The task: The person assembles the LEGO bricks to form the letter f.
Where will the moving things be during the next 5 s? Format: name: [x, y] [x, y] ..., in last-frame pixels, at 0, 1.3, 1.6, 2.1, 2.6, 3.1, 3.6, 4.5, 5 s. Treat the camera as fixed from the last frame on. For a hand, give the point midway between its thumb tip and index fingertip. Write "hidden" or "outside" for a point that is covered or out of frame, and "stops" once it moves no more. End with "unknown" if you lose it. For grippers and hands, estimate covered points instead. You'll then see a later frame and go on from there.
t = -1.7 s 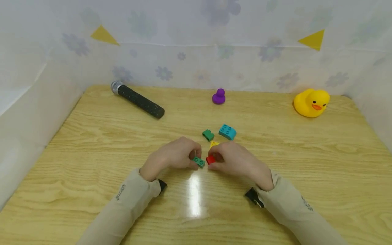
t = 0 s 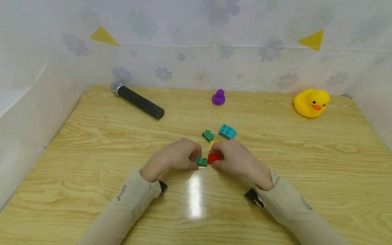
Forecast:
small red LEGO brick: [213, 159] [205, 157] [205, 156] [206, 157] [205, 158] [205, 158] [206, 156] [202, 156] [202, 155]
left hand: [200, 165] [204, 163] [203, 159] [203, 160] [203, 161] [203, 163] [203, 155] [205, 160] [205, 159]
right hand: [214, 162] [207, 158] [208, 159] [210, 160] [210, 161] [210, 163] [209, 166] [221, 147] [222, 150]

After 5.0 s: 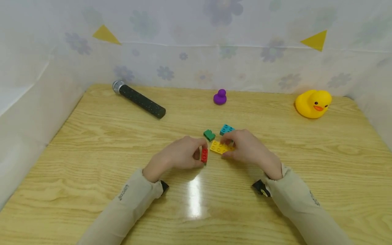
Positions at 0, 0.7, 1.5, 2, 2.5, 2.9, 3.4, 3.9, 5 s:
small green LEGO brick: hidden hidden hidden hidden hidden hidden [209, 159] [208, 156] [197, 151]
long yellow LEGO brick: [220, 148] [221, 150] [217, 144] [209, 152] [210, 156] [208, 155] [214, 149] [212, 145] [209, 150]
left hand: [207, 159] [206, 158] [204, 160] [203, 161] [205, 162] [205, 162] [211, 151] [209, 149] [211, 153]
right hand: [223, 150] [225, 153] [221, 146] [214, 153] [211, 156] [209, 156] [215, 150] [216, 149] [214, 156]

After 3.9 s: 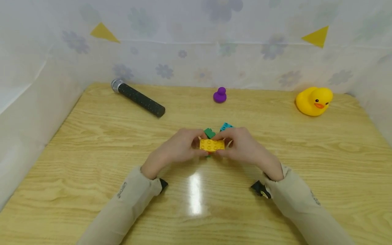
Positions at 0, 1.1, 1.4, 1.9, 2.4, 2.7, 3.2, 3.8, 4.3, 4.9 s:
small green LEGO brick: [208, 155] [197, 150] hidden hidden hidden hidden hidden hidden hidden hidden
long yellow LEGO brick: [212, 146] [210, 150] [211, 149] [208, 152] stops
small green LEGO brick: [209, 133] [209, 133] [209, 133] [209, 133] [209, 133] [208, 133] [207, 133] [219, 134] [220, 134] [210, 143]
left hand: [209, 148] [211, 152] [210, 152] [207, 155] [206, 157] [206, 157] [207, 156] [207, 158] [207, 157] [208, 154]
right hand: [216, 148] [214, 155] [215, 152] [216, 147] [214, 134] [210, 133] [207, 135] [219, 135] [219, 136] [210, 143]

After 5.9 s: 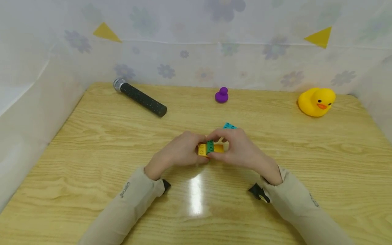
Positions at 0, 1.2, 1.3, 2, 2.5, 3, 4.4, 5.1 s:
right hand: [209, 149] [208, 151] [208, 151] [211, 149] [231, 128] [231, 134] [233, 129] [229, 129]

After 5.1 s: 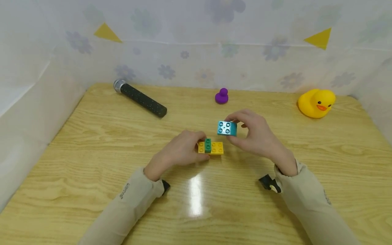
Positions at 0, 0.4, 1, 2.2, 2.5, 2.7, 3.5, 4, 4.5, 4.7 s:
turquoise curved LEGO brick: [227, 129] [223, 135] [215, 141] [214, 143] [215, 142] stops
right hand: [229, 130] [224, 136] [216, 142] [215, 143] [215, 143] [215, 143] [216, 143] [216, 143] [221, 141] [223, 143]

